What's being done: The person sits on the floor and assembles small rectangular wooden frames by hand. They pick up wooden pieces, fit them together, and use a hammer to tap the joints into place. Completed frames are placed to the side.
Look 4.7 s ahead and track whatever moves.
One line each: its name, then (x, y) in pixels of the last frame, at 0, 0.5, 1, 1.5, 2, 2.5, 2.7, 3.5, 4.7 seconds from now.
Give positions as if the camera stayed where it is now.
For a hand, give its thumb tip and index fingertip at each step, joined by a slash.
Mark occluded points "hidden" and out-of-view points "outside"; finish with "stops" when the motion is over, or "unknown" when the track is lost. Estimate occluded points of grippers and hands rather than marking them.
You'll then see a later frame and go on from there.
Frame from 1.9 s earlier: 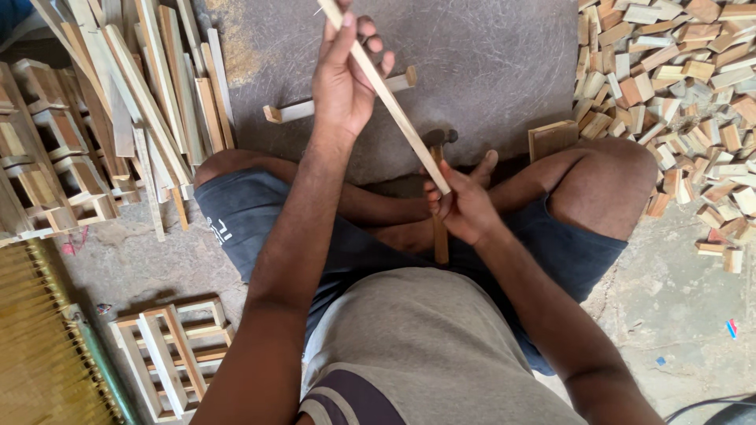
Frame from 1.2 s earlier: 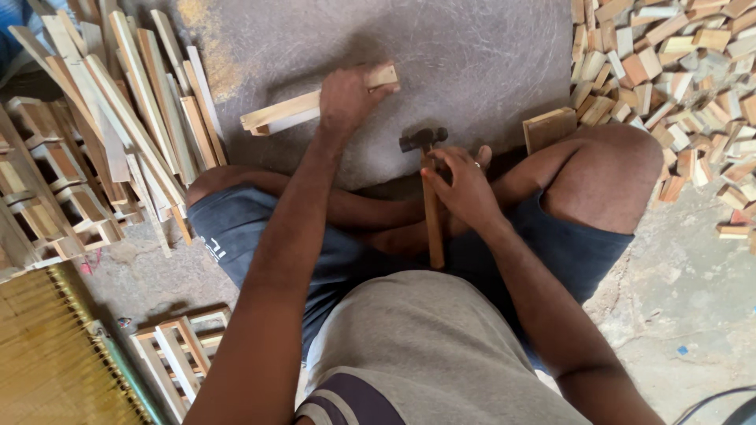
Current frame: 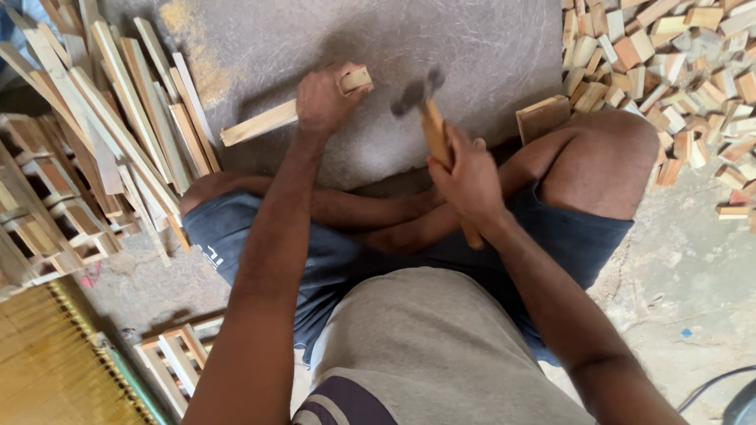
hammer with wooden handle: (442, 148) (428, 95) (454, 138) (463, 126) (432, 120) (556, 161) (427, 109) (434, 182) (434, 182)
pale wooden slat: (295, 110) (267, 122) (293, 111) (324, 102) (351, 93) (326, 102) (313, 106) (303, 247) outside
wooden slat with two end blocks: hidden hidden (303, 94) (316, 94) (329, 91) (320, 94) (310, 95) (314, 229) outside
left hand: (368, 87)/(358, 69) (364, 92)/(354, 42) (239, 111)/(228, 91) (389, 86)/(384, 63) (389, 86)/(383, 66) (387, 88)/(372, 21) (385, 89)/(358, 18) (328, 173)/(314, 118) (211, 389)/(175, 397)
right hand: (430, 157)/(447, 119) (423, 136)/(430, 123) (441, 159)/(450, 165) (446, 148)/(455, 154) (424, 142)/(428, 143) (471, 150)/(487, 126) (437, 140)/(448, 128) (352, 234)/(356, 190) (356, 228)/(348, 213)

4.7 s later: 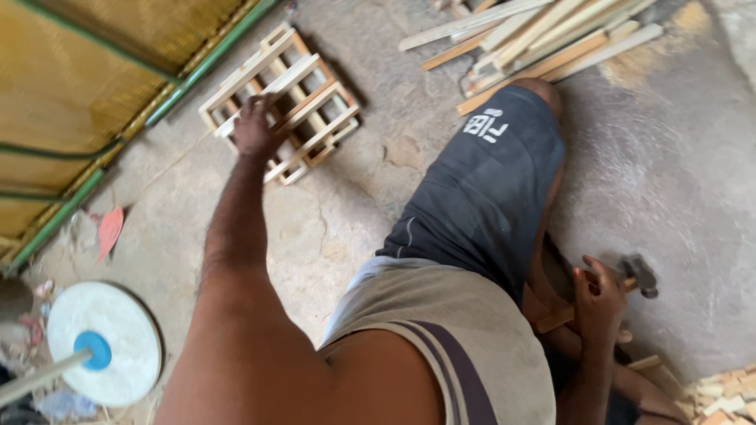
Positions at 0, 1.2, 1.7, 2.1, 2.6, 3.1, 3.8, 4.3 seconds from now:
pale wooden slat: (272, 100) (409, 167) (409, 167) hidden hidden hidden hidden hidden
wooden slat with two end blocks: (268, 93) (418, 170) (418, 170) hidden hidden hidden hidden hidden
orange-brown wooden slat: hidden (702, 101) (677, 202) (645, 178) (660, 187) (669, 192) (703, 158) (654, 177)
small wooden block: hidden hidden hidden hidden hidden outside (668, 240) (655, 230)
left hand: (293, 130)/(270, 90) (697, 89)/(714, 80) (686, 179)/(705, 179) (688, 151)/(700, 162) (706, 146)/(698, 171) (715, 149)/(722, 164) (746, 213)/outside (663, 238)/(687, 230)
right hand: (574, 269)/(583, 256) (620, 302)/(643, 288) (609, 274)/(605, 265) (610, 287)/(599, 277) outside outside (651, 234)/(680, 226) (654, 234)/(669, 232)

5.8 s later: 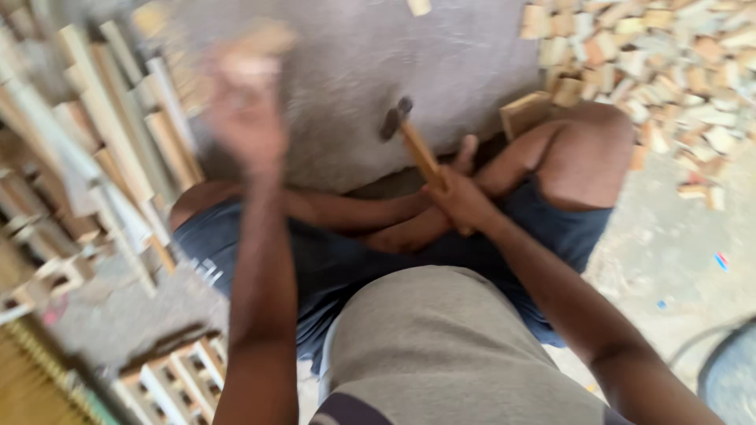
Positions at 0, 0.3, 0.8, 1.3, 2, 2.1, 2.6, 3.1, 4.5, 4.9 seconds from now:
hammer with wooden handle: (425, 159) (420, 179) (420, 179) (420, 179) (420, 179) (420, 179) (420, 179) (420, 179) (409, 108) (452, 125)
orange-brown wooden slat: (250, 65) (346, 113) (344, 115) (353, 113) (274, 76) (226, 64) (287, 110) (304, 111) (287, 118) (287, 116)
small wooden block: (269, 41) (260, 113) (259, 119) (272, 91) (299, 29) (266, 115) (209, 135) (219, 138) (216, 144) (220, 137)
small wooden block: hidden hidden hidden (533, 37) (437, 91) (434, 88) (362, 104) (367, 103) hidden hidden
left hand: (264, 72)/(216, 45) (265, 115)/(256, 125) (275, 126)/(259, 132) (301, 97)/(284, 77) (293, 48)/(284, 18) (201, 21)/outside (367, 106)/(361, 79) (366, 113)/(361, 87) (363, 111)/(343, 50) (365, 109)/(349, 53)
right hand: (424, 180)/(434, 170) (536, 55)/(535, 50) outside (562, 19)/(520, 6) (438, 104)/(438, 74) (428, 100)/(428, 73) (367, 113)/(367, 94) (367, 113)/(367, 97) (409, 130)/(419, 122) (424, 156)/(432, 158)

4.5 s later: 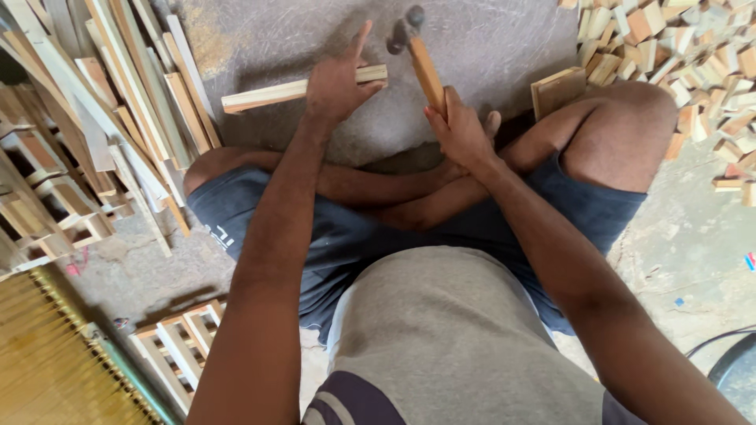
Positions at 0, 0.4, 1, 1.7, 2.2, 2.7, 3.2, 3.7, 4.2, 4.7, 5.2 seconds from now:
hammer with wooden handle: (431, 85) (475, 105) (445, 155) (413, 161) stops
orange-brown wooden slat: (305, 87) (306, 85) (304, 70) (306, 73) (297, 88) (297, 88) (297, 88) (297, 88) (297, 88) (297, 88) hidden
small wooden block: (233, 111) (236, 104) (248, 89) (233, 104) (222, 113) (222, 113) (222, 113) (222, 113) (222, 113) (222, 113) hidden
whitish wooden slat: hidden hidden (185, 76) (185, 76) (152, 64) (113, 50) (110, 134) outside (260, 106) (297, 79) (290, 79)
left hand: (384, 85)/(368, 18) (386, 83)/(373, 22) (367, 76)/(357, 41) (260, 89)/(239, 70) (187, 60)/(167, 58) (122, 55)/(110, 47) (116, 115)/(95, 97) outside (178, 54)/(158, 26) outside (376, 65)/(362, 39)
right hand: (430, 108)/(441, 101) (443, 136)/(452, 138) (436, 151)/(453, 137) outside (452, 28)/outside (445, 135)/(443, 119) (386, 178)/(380, 162) (388, 164)/(386, 148) (376, 146)/(355, 145) (372, 219)/(368, 187) (425, 146)/(431, 124)

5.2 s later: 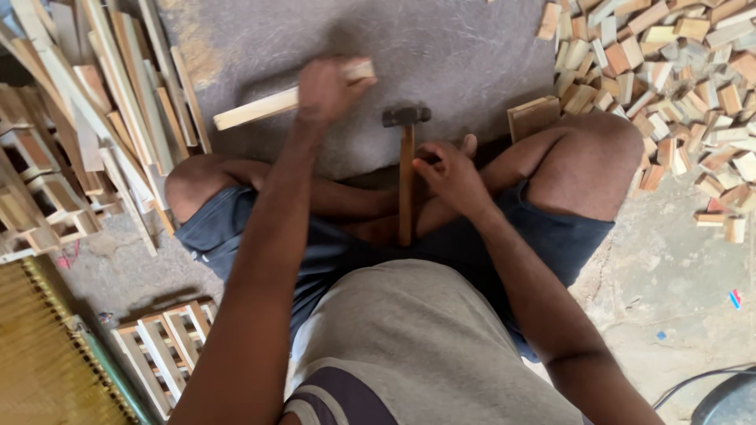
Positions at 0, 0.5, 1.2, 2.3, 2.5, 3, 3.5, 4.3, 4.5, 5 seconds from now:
hammer with wooden handle: (406, 172) (411, 173) (426, 110) (427, 164) (449, 145) (417, 116) (442, 99) (436, 88) (435, 162) (414, 165)
orange-brown wooden slat: hidden hidden hidden (291, 105) (286, 97) (285, 94) (288, 95) (284, 91) (283, 95) (331, 132)
whitish wooden slat: (294, 97) (293, 98) (284, 98) (290, 119) (288, 107) (287, 104) (290, 104) (284, 102) (284, 108) (335, 140)
left hand: (375, 87)/(363, 64) (365, 88)/(359, 63) (363, 87)/(336, 18) (369, 99)/(360, 82) (362, 92)/(356, 74) (362, 88)/(356, 68) (364, 90)/(360, 72) (361, 93)/(352, 44) (366, 87)/(366, 68) (288, 120)/(309, 82)
right hand: (418, 164)/(425, 144) (406, 163)/(416, 160) (408, 137)/(411, 123) (419, 174)/(420, 175) (435, 158)/(439, 157) (406, 134)/(412, 132) (426, 135)/(438, 110) (430, 129)/(437, 121) (423, 168)/(432, 152) (349, 201)/(364, 148)

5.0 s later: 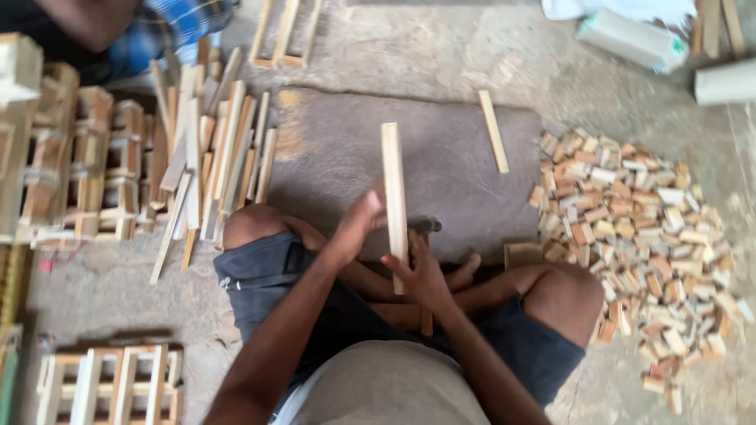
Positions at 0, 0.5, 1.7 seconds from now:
orange-brown wooden slat: (395, 207) (100, 330) outside
whitish wooden slat: (400, 210) (52, 351) outside
left hand: (372, 188)/(385, 174) (146, 360)/(61, 368) (189, 189)/(184, 180)
right hand: (386, 261)/(402, 230) (330, 265)/(326, 254) (383, 290)/(383, 283)

